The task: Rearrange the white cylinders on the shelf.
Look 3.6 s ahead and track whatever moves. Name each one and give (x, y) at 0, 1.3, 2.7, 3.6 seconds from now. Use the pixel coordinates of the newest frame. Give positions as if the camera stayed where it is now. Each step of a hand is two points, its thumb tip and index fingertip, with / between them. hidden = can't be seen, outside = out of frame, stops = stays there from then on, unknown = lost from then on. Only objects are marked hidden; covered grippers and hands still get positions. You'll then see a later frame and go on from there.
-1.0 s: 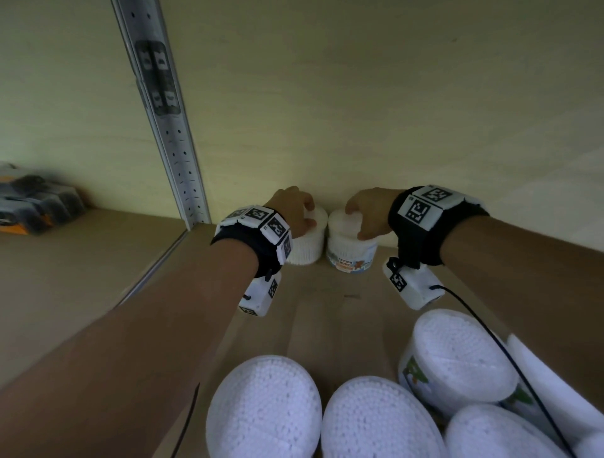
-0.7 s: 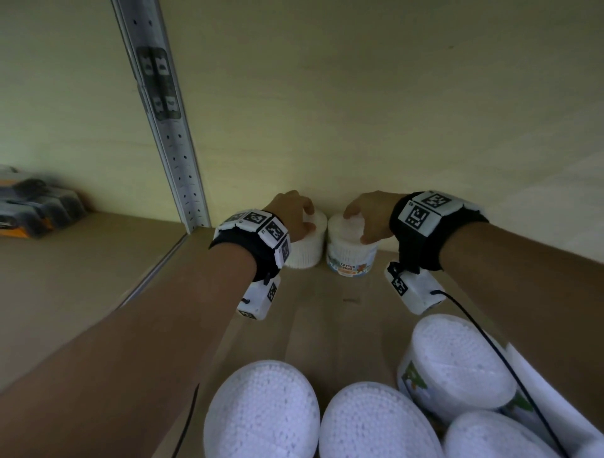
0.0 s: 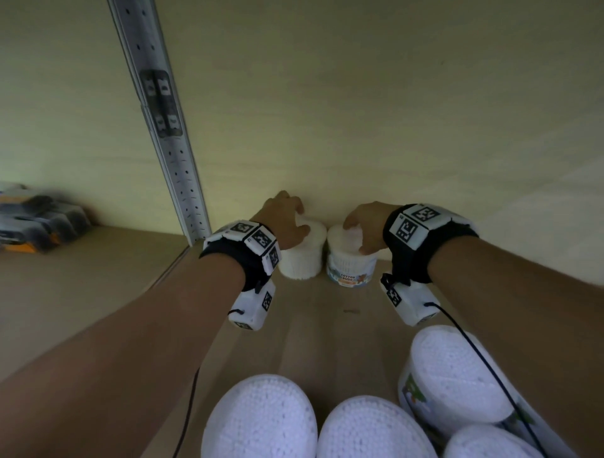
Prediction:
white cylindrical cotton swab tub: (302, 253) (303, 254) (299, 274) (284, 356)
white cylindrical cotton swab tub: (350, 257) (350, 258) (355, 278) (353, 349)
left hand: (308, 226)/(301, 213) (299, 237)/(317, 224) (307, 262)/(313, 241) (289, 365)/(296, 322)
right hand: (356, 244)/(347, 219) (357, 247)/(347, 221) (360, 259)/(353, 245) (368, 375)/(354, 320)

